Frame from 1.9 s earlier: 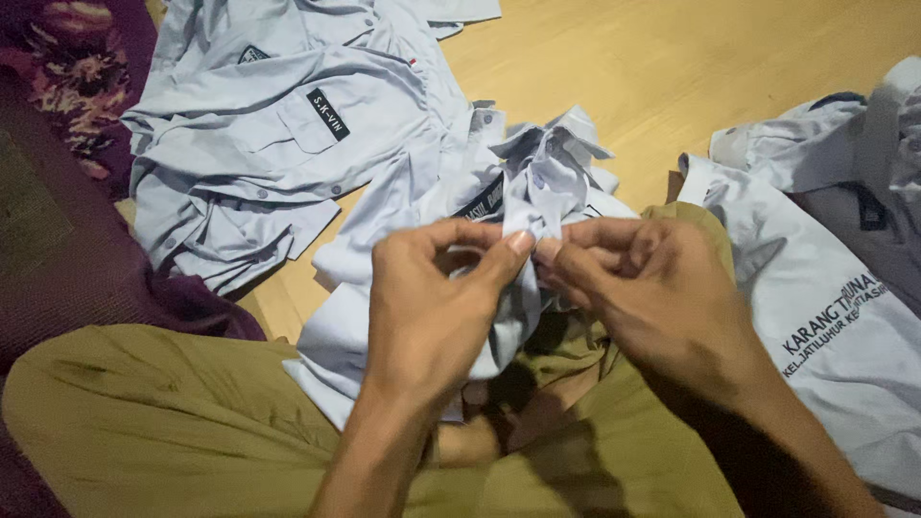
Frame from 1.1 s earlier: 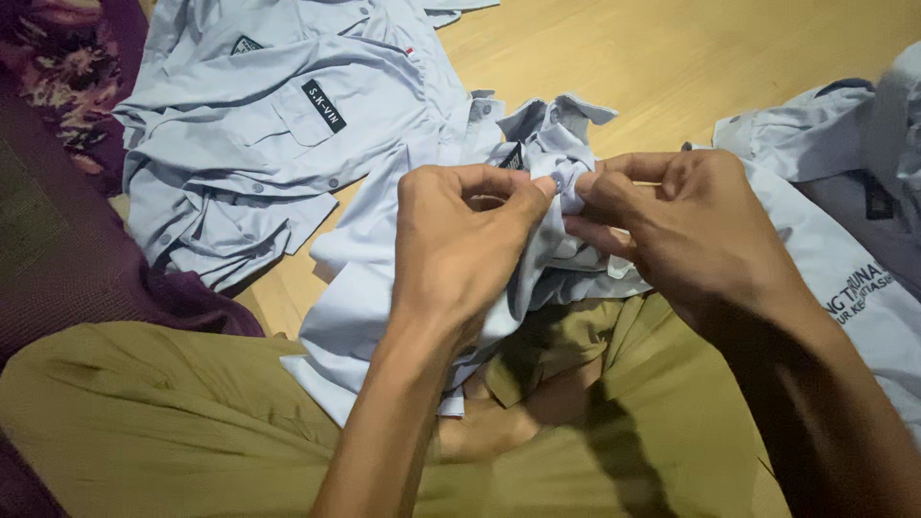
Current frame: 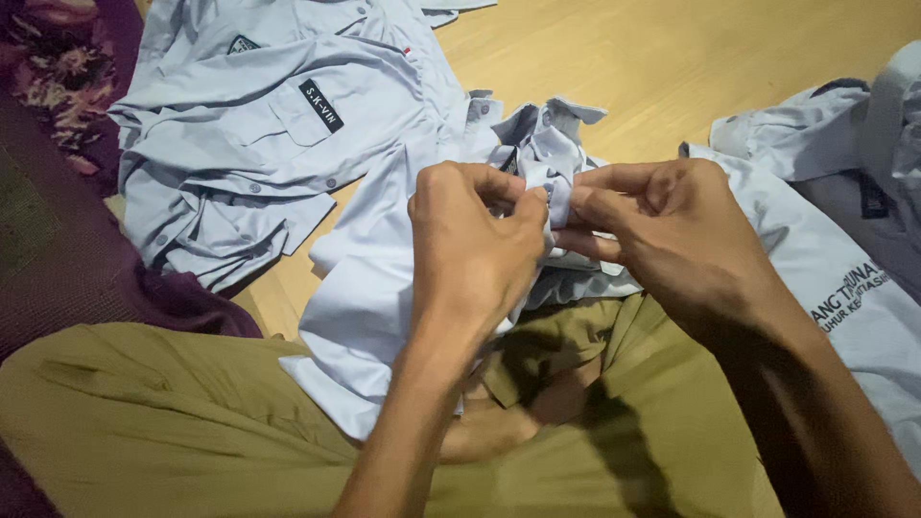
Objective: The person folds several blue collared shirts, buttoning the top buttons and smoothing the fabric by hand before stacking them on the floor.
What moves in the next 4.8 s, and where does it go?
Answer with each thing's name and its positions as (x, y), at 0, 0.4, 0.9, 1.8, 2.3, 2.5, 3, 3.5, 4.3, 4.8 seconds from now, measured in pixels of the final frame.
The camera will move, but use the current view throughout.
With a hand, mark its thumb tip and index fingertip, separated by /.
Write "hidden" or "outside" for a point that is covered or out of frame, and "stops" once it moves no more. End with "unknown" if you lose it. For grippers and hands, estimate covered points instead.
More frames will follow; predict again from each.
left hand: (536, 190)/(533, 205) (544, 214)/(536, 231) (552, 192)/(542, 201) (527, 203)/(526, 206) (534, 203)/(541, 215) (536, 201)/(545, 220) (537, 191)/(544, 211) (539, 202)/(539, 211) (536, 200)/(537, 178) (492, 190)/(506, 216)
right hand: (569, 196)/(551, 216) (558, 232)/(561, 235) (554, 206)/(563, 230) (558, 221)/(555, 235) (559, 206)/(561, 220) (564, 205)/(561, 221) (557, 208)/(560, 221) (564, 204)/(555, 220) (548, 180)/(546, 199) (552, 203)/(570, 196)

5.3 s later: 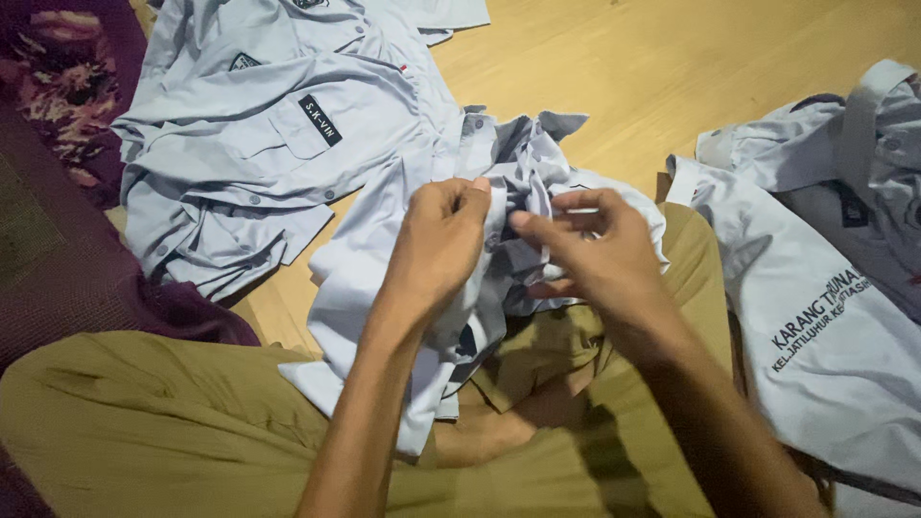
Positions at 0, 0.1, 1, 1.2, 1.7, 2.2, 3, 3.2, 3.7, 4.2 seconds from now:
left hand: (480, 188)/(489, 227) (496, 192)/(490, 231) (505, 243)/(510, 226) (503, 194)/(522, 190) (481, 206)/(509, 182) (503, 246)/(463, 180) (505, 269)/(493, 262) (511, 257)/(494, 254) (506, 256)/(494, 251) (511, 251)/(499, 244)
right hand: (514, 220)/(555, 206) (522, 237)/(531, 230) (554, 222)/(550, 209) (556, 185)/(542, 178) (545, 245)/(548, 240) (524, 281)/(528, 284) (516, 268)/(524, 271) (518, 256)/(524, 258) (525, 249)/(525, 254) (528, 239)/(531, 255)

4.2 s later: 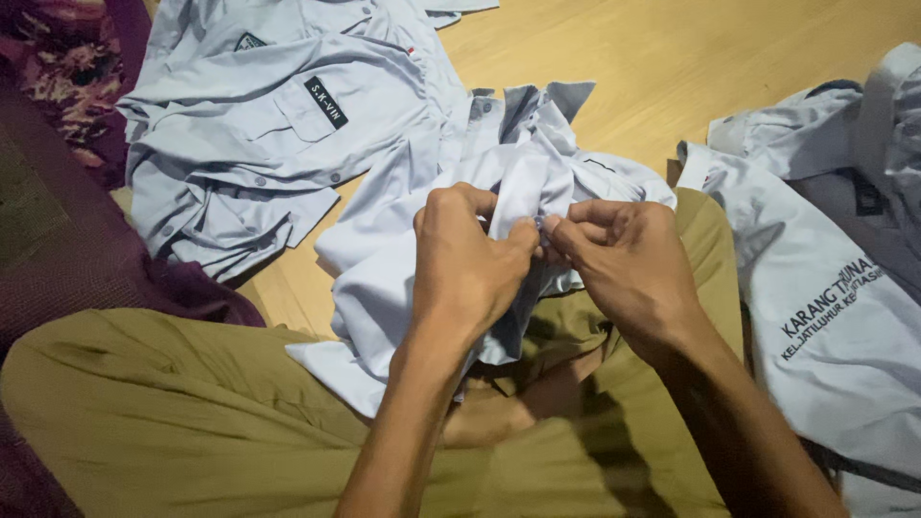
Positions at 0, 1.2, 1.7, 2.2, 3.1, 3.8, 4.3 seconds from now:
left hand: (520, 228)/(507, 221) (533, 194)/(512, 228) (530, 194)/(515, 225) (535, 210)/(503, 239) (525, 184)/(525, 179) (529, 196)/(533, 208) (526, 189)/(531, 215)
right hand: (538, 216)/(540, 233) (558, 201)/(554, 218) (561, 198)/(558, 216) (560, 219)/(567, 230) (562, 205)/(554, 219) (544, 209)/(543, 210) (552, 210)/(552, 206)

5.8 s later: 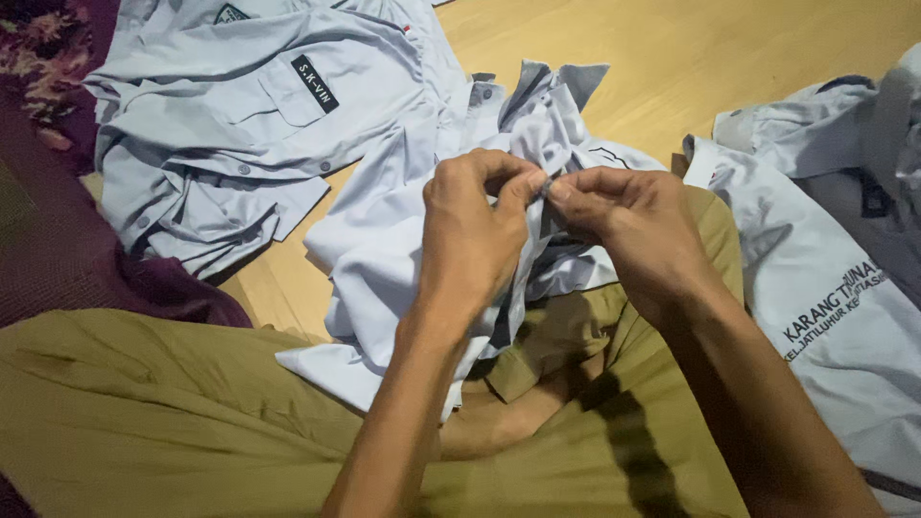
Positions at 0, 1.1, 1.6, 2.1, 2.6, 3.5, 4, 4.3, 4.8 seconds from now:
light blue collared shirt: (525, 230) (515, 241) (524, 249) (516, 258) (521, 260) (525, 248) stops
left hand: (536, 176)/(540, 181) (498, 190)/(499, 201) (497, 194)/(491, 177) (485, 248)/(490, 229) (516, 242)/(519, 258) (538, 261)/(516, 258) (538, 246)/(528, 272) (525, 244)/(520, 254) (543, 231)/(542, 236)
right hand: (550, 190)/(549, 199) (573, 200)/(563, 212) (579, 184)/(578, 179) (585, 210)/(594, 231) (565, 256)/(588, 263) (567, 247)/(578, 272) (548, 261)/(556, 281) (551, 246)/(552, 258) (544, 255)/(548, 272)

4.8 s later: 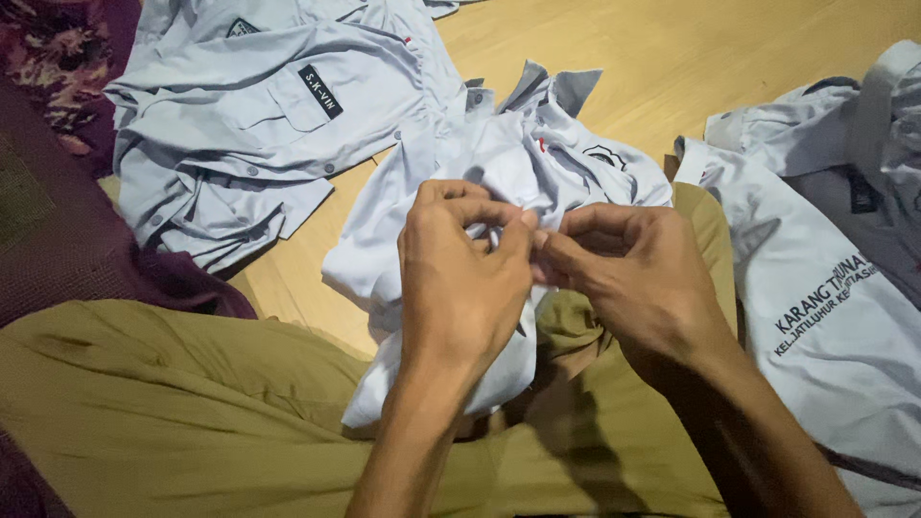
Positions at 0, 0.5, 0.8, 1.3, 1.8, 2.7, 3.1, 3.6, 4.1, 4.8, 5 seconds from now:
left hand: (528, 212)/(528, 217) (528, 212)/(529, 215) (518, 205)/(520, 214) (544, 203)/(537, 219) (535, 204)/(531, 212) (529, 227)/(528, 226) (546, 205)/(537, 216) (511, 212)/(523, 224) (517, 201)/(519, 224) (509, 222)/(516, 219) (531, 207)/(523, 225)
right hand: (529, 234)/(534, 251) (552, 213)/(544, 225) (568, 206)/(570, 236) (558, 205)/(551, 227) (573, 219)/(558, 215) (548, 233)/(549, 246) (547, 217)/(545, 234) (540, 233)/(540, 246) (541, 217)/(549, 228) (538, 220)/(534, 236) (534, 224)/(543, 241)

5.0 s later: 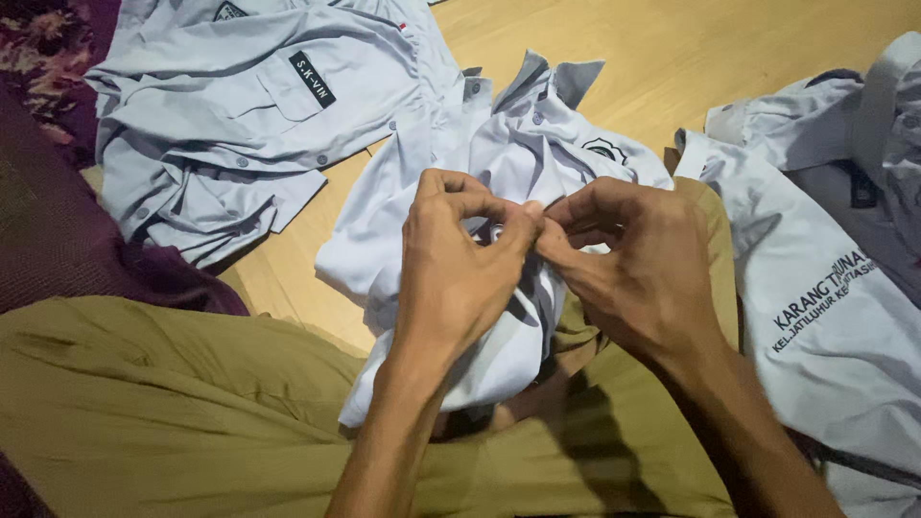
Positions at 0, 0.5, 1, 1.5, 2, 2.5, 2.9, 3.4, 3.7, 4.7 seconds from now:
light blue collared shirt: (515, 219) (517, 219) (516, 228) (506, 225) (490, 212) (482, 216) (492, 216) (484, 226) (479, 236) (478, 243)
left hand: (534, 203)/(526, 221) (529, 200)/(527, 206) (517, 183)/(510, 180) (495, 182)/(489, 134) (505, 249)/(462, 218) (461, 216)/(465, 222) (462, 183)/(469, 160) (420, 207)/(448, 203) (439, 264)/(411, 240) (473, 243)/(475, 246)
right hand: (537, 221)/(546, 238) (547, 206)/(553, 220) (534, 184)/(539, 192) (518, 206)/(532, 211) (514, 185)/(536, 192) (478, 257)/(483, 185) (529, 215)/(522, 171) (514, 218)/(525, 226) (506, 251)/(520, 266) (497, 224)/(494, 238)

